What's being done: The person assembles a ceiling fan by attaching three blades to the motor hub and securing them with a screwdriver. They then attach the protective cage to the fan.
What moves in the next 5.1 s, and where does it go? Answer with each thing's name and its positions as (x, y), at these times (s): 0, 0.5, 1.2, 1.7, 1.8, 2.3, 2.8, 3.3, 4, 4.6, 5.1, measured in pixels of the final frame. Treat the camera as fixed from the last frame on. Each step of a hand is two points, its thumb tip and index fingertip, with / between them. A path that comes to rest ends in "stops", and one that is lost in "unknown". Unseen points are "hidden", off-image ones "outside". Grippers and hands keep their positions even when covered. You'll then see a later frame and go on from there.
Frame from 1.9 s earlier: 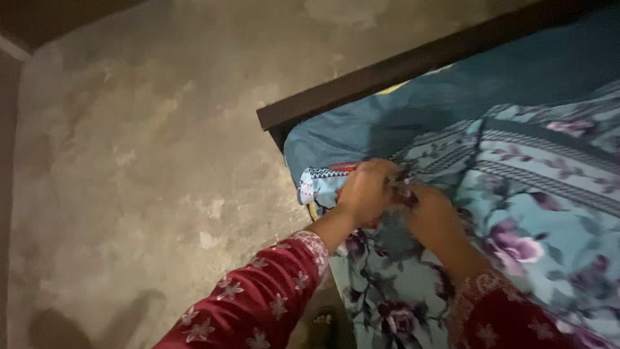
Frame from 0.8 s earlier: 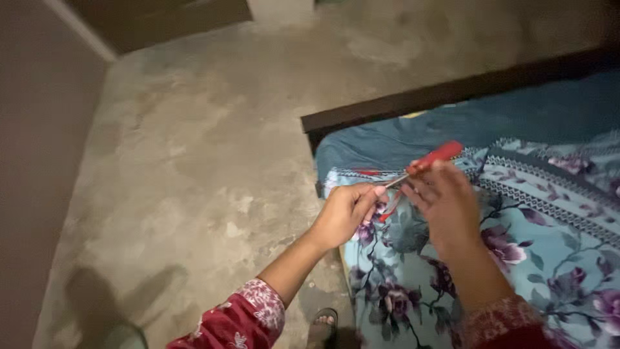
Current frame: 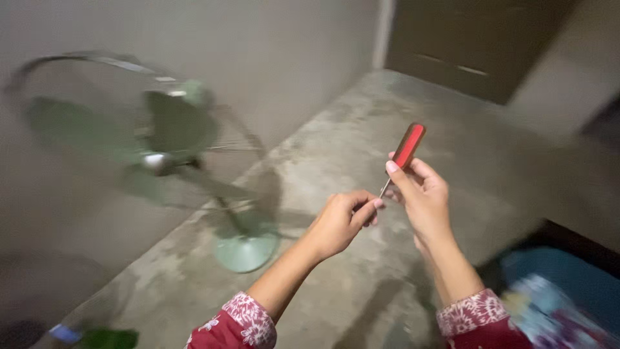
red-handled screwdriver: (401, 158) (155, 126) (116, 104) (125, 118) (136, 123) (156, 141) (150, 140) (156, 145) stops
left hand: (381, 203)/(379, 209) (159, 190)/(161, 174) (119, 156)/(126, 148) (163, 154)/(166, 156) (165, 161)/(168, 163) (152, 172)/(167, 171) (141, 168)/(163, 168) (149, 170)/(169, 169) (137, 166)/(157, 164) (141, 166)/(153, 169) (137, 166)/(151, 165)
right hand: (393, 166)/(392, 157) (129, 147)/(146, 123) (81, 108)/(101, 99) (122, 123)/(125, 115) (133, 129)/(136, 122) (150, 149)/(164, 137) (145, 146)/(153, 137) (153, 150)/(159, 141) (151, 146)/(159, 140) (148, 140)/(159, 134) (151, 143)/(162, 135)

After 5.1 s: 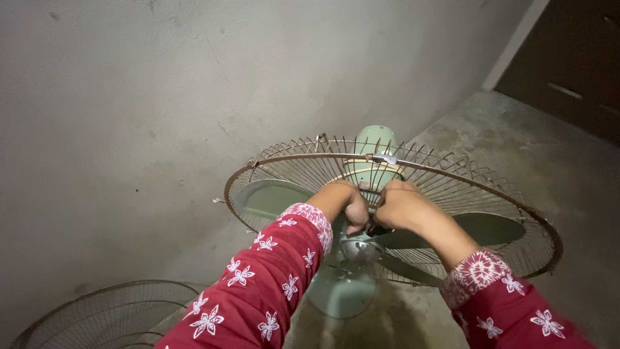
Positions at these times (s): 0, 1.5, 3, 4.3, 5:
red-handled screwdriver: (377, 215) (374, 218) (374, 220) (367, 223) (368, 224)
left hand: (348, 233)/(349, 226) (348, 234)/(351, 233) (345, 236)/(367, 234) (346, 234)/(349, 229) (345, 233)/(355, 232)
right hand: (381, 217)/(385, 204) (378, 214)/(383, 208) (381, 226)/(377, 217) (367, 219)/(368, 214) (378, 220)/(379, 216)

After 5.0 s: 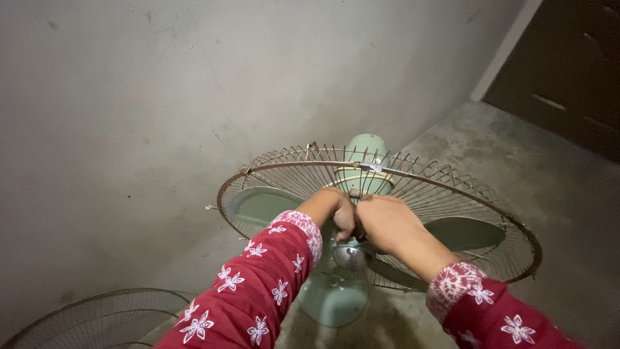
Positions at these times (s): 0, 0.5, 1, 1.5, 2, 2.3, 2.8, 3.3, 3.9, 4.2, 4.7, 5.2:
right hand: (368, 226)/(369, 222) (363, 227)/(363, 210) (350, 233)/(348, 221) (368, 244)/(359, 230) (363, 229)/(359, 223) (368, 240)/(370, 226) (371, 232)/(370, 227) (370, 236)/(371, 227) (367, 234)/(365, 225) (359, 237)/(363, 227) (359, 233)/(356, 221) (363, 239)/(357, 228)

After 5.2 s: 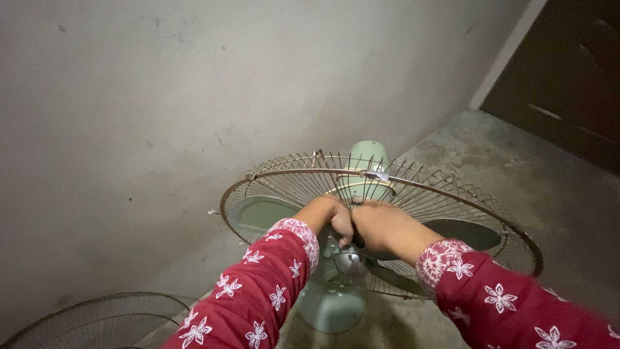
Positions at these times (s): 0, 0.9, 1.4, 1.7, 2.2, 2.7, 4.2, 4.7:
red-handled screwdriver: (357, 237) (363, 232) (360, 233) (362, 233) (358, 233) (363, 233) (358, 230) (366, 226)
left hand: (342, 248)/(341, 244) (344, 249)/(342, 246) (341, 248)/(340, 247) (340, 249)/(337, 247) (342, 247)/(338, 247) (343, 249)/(347, 249) (341, 248)/(342, 243) (365, 253)/(368, 239)
right hand: (362, 242)/(356, 231) (369, 234)/(368, 216) (366, 232)/(364, 219) (366, 229)/(367, 223) (367, 230)/(368, 222) (370, 237)/(372, 224) (365, 223)/(362, 211) (367, 227)/(367, 217)

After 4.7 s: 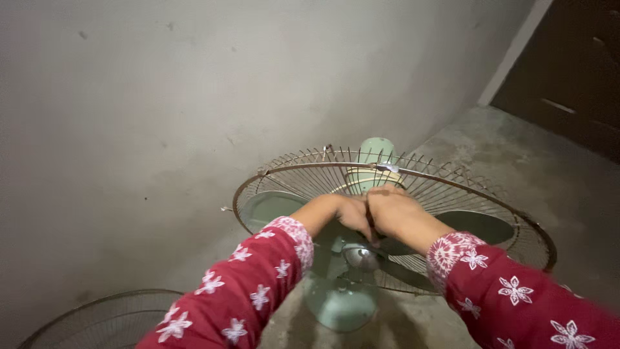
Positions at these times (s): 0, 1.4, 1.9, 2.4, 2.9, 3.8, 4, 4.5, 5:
left hand: (370, 247)/(373, 233) (374, 240)/(373, 224) (378, 238)/(372, 220) (375, 240)/(373, 219) (382, 240)/(370, 222) (379, 244)/(378, 224) (377, 240)/(379, 225) (361, 234)/(366, 226) (355, 248)/(359, 243)
right hand: (372, 221)/(371, 211) (375, 220)/(394, 198) (377, 224)/(389, 198) (374, 220)/(387, 210) (379, 228)/(385, 208) (381, 226)/(380, 218) (384, 225)/(383, 215) (385, 218)/(387, 201) (381, 215)/(386, 194)

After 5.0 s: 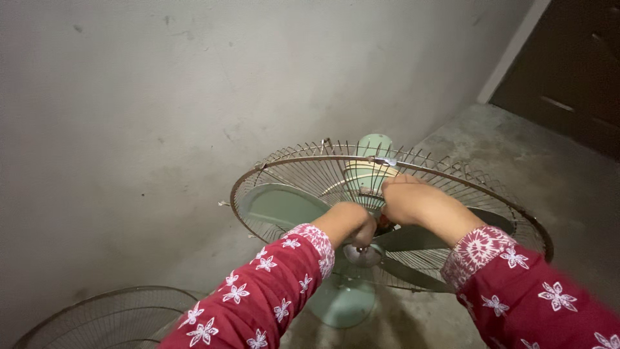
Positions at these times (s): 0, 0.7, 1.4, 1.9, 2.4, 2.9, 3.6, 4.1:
left hand: (358, 245)/(362, 240) (352, 237)/(356, 235) (356, 236)/(360, 229) (364, 237)/(366, 226) (364, 237)/(371, 225) (366, 237)/(368, 223) (365, 237)/(366, 225) (367, 236)/(374, 223)

